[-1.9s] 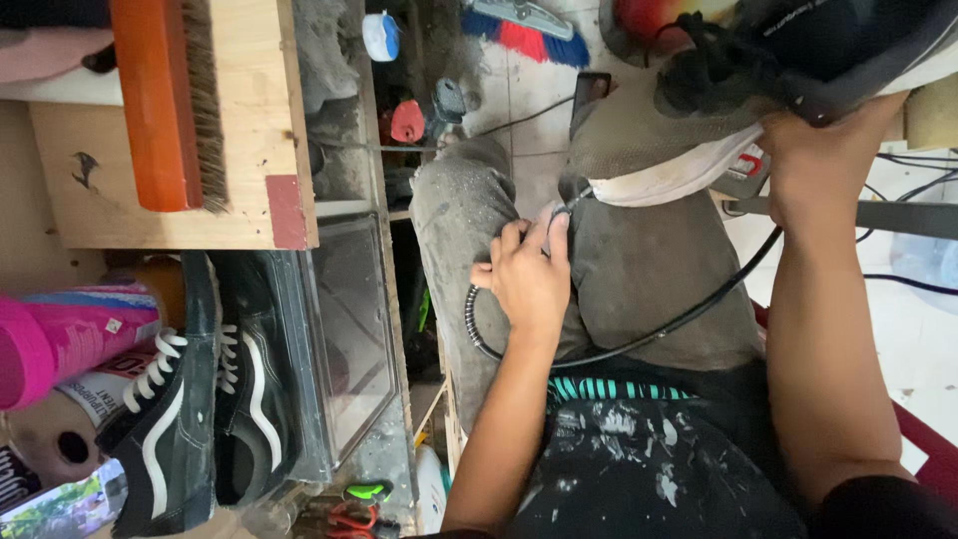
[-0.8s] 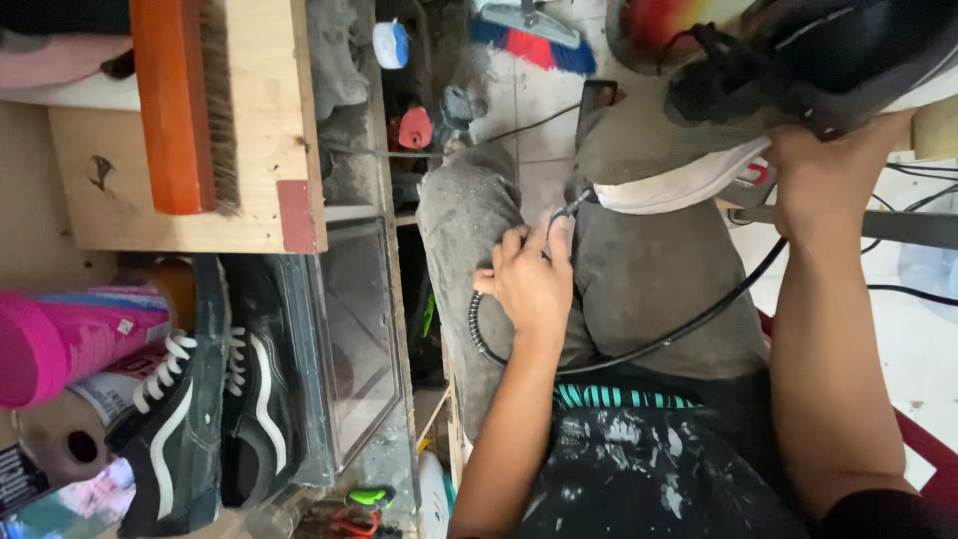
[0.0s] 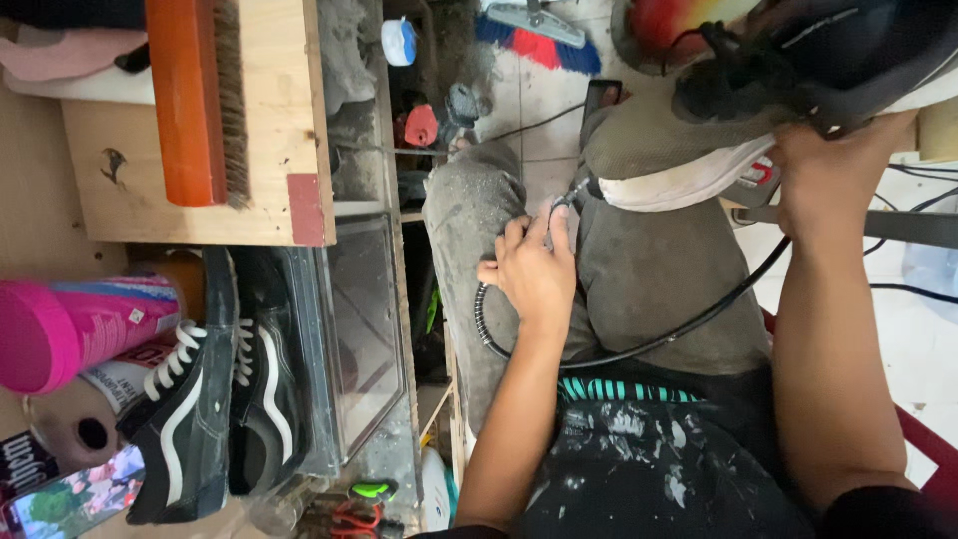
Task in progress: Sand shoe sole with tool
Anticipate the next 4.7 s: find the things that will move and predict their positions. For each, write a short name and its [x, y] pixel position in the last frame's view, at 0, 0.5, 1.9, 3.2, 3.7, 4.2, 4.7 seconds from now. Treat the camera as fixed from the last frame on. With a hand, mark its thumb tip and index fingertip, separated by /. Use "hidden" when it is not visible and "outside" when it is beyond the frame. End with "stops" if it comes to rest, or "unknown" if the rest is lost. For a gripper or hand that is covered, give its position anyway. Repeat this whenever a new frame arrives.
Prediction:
gray sneaker with white sole: [760, 102] [761, 101] [764, 98] [778, 91] stops
left hand: [564, 212]/[548, 223] [569, 220]/[550, 221] [581, 213]/[562, 213] [574, 211]/[567, 202] [575, 203]/[565, 192] [568, 209]/[560, 197] [564, 210]/[556, 198]
right hand: [790, 111]/[864, 40] [794, 112]/[869, 43] [786, 122]/[863, 61] [789, 119]/[871, 58] [776, 128]/[831, 82] [775, 125]/[853, 77] [777, 126]/[825, 94]

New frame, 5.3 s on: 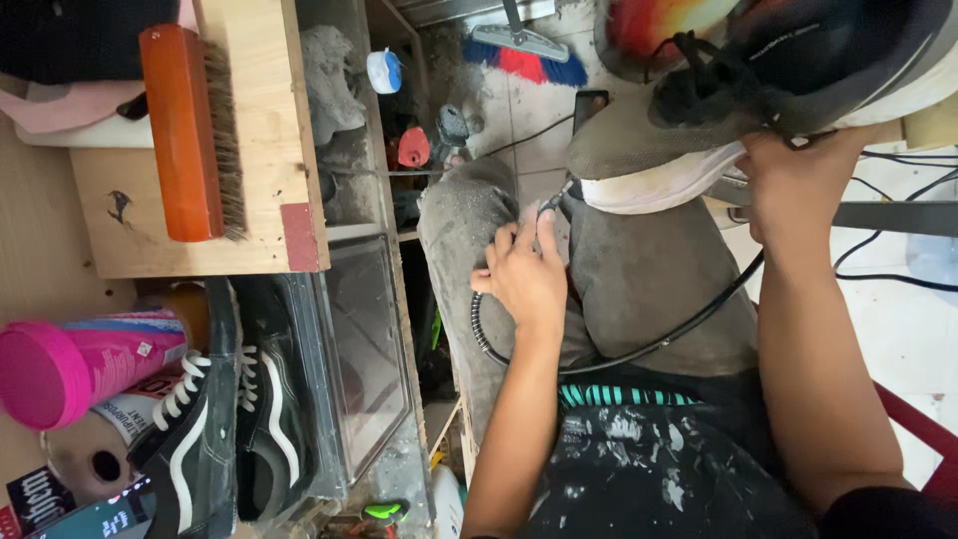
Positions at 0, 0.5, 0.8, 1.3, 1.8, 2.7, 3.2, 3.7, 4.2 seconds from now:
gray sneaker with white sole: [748, 102] [740, 105] [739, 113] [748, 111] [745, 114] [616, 196] [663, 209] [695, 190] [618, 194]
rotary sanding tool with flexible shaft: [540, 223] [543, 226] [546, 226] [554, 228] [553, 225] [486, 273] [531, 303] [616, 325] [668, 410]
left hand: [547, 218]/[541, 207] [552, 225]/[538, 226] [556, 221]/[539, 231] [559, 220]/[544, 223] [555, 211]/[541, 219] [527, 298]/[509, 295] [561, 322]/[547, 311] [624, 345]/[608, 324] [667, 403]/[662, 394]
right hand: [751, 129]/[801, 88] [752, 136]/[815, 93] [749, 144]/[810, 104] [750, 141]/[811, 105] [751, 145]/[810, 113] [596, 319]/[663, 201] [740, 229]/[766, 185] [693, 206]/[775, 187] [695, 209]/[571, 208]

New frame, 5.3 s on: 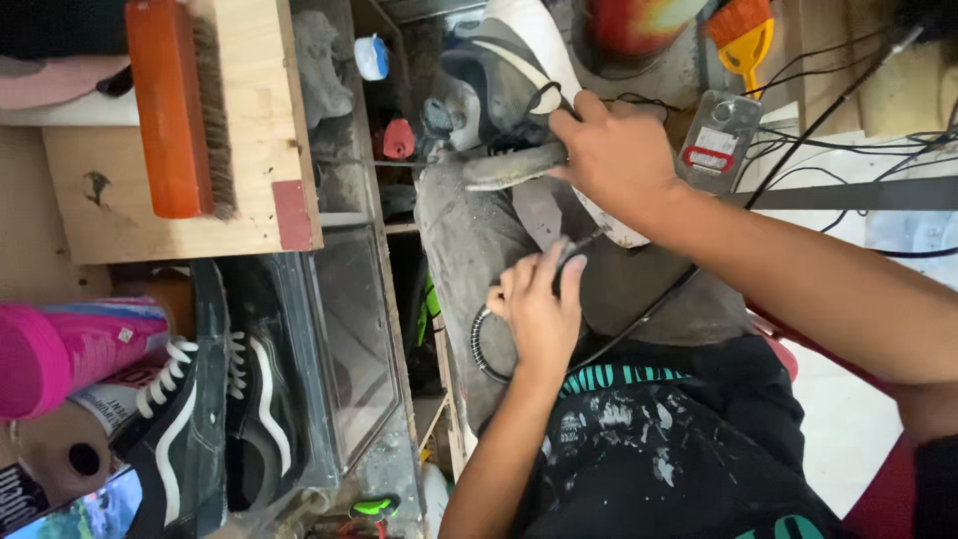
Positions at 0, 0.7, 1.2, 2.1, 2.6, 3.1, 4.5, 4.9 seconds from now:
gray sneaker with white sole: [542, 117] [540, 123] [544, 124] [552, 122] [556, 121] [566, 122] stops
right hand: [551, 180]/[572, 132] [554, 174]/[573, 128] [553, 171]/[574, 125] [570, 161]/[579, 114] [572, 162]/[587, 121] [578, 164]/[594, 118] [616, 146]/[598, 134] [605, 143]/[591, 120]

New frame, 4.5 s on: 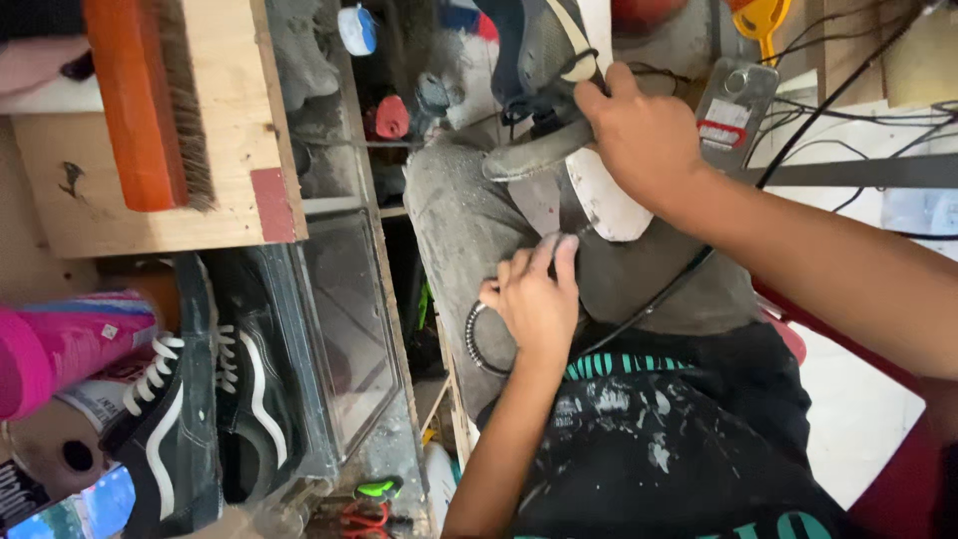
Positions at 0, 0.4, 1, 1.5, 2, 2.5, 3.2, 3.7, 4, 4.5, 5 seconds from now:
gray sneaker with white sole: [563, 105] [561, 101] [555, 111] [557, 110] [554, 112] [556, 114] [577, 111] [583, 106] [604, 109] [621, 104] [614, 112]
rotary sanding tool with flexible shaft: [557, 253] [561, 259] [558, 248] [555, 246] [555, 246] [554, 246] [571, 260] [575, 263] [572, 261] [538, 254] [561, 260]
left hand: [573, 245]/[560, 239] [575, 247]/[564, 239] [573, 241]/[561, 232] [570, 237]/[560, 231] [569, 241]/[561, 236] [568, 237]/[556, 233] [581, 251]/[571, 240] [589, 256]/[579, 247] [583, 253]/[574, 244] [552, 249]/[546, 239] [577, 254]/[565, 243]
right hand: [621, 121]/[602, 108] [609, 118]/[594, 93] [587, 143]/[588, 102] [606, 134]/[593, 106] [606, 117]/[597, 116] [611, 120]/[594, 113] [631, 112]/[611, 97] [641, 122]/[620, 95] [636, 128]/[639, 79] [616, 97]/[638, 60] [621, 105]/[652, 97]

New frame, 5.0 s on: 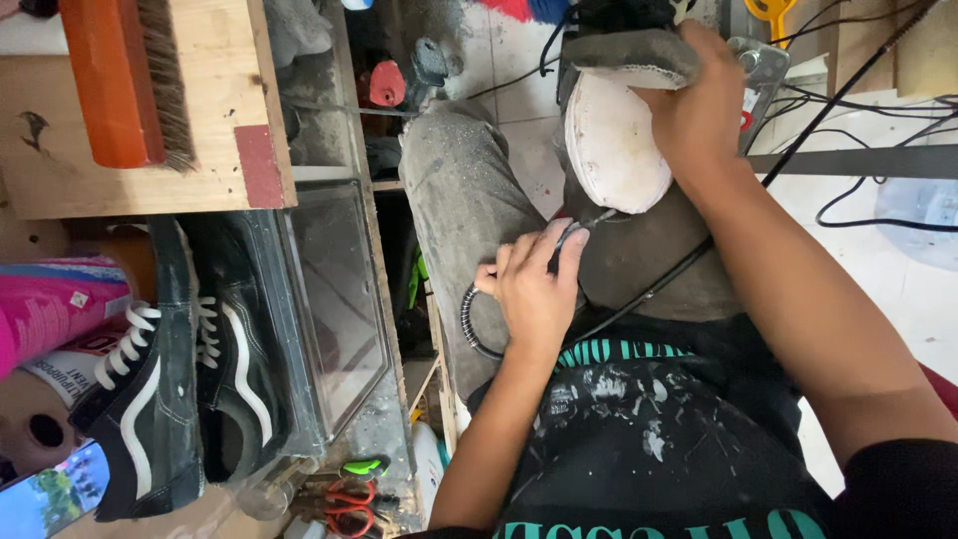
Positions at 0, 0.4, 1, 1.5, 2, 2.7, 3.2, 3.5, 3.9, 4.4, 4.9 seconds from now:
gray sneaker with white sole: [626, 87] [626, 84] [623, 84] [624, 82] [701, 27] [621, 126] [549, 174] [555, 235] outside [690, 103] [697, 117]
rotary sanding tool with flexible shaft: [564, 241] [559, 236] [553, 236] [545, 235] [532, 208] [524, 289] [337, 231] [430, 218] [335, 223] [506, 200] [549, 209]
left hand: [581, 236]/[569, 224] [575, 231]/[566, 221] [567, 229]/[562, 224] [560, 230]/[550, 222] [577, 202]/[537, 209] [589, 253]/[534, 289] [447, 187]/[383, 224] [528, 200]/[471, 233] [325, 238]/[338, 228] [513, 221]/[501, 192] [567, 209]/[550, 192]
right hand: [633, 79]/[667, 71] [626, 68]/[653, 28] [630, 72]/[671, 25] [630, 62]/[649, 33] [680, 49]/[701, 43] [556, 158]/[557, 155] [632, 310]/[590, 216] [536, 197]/[538, 180] outside [603, 144]/[609, 145] [591, 158]/[594, 162]

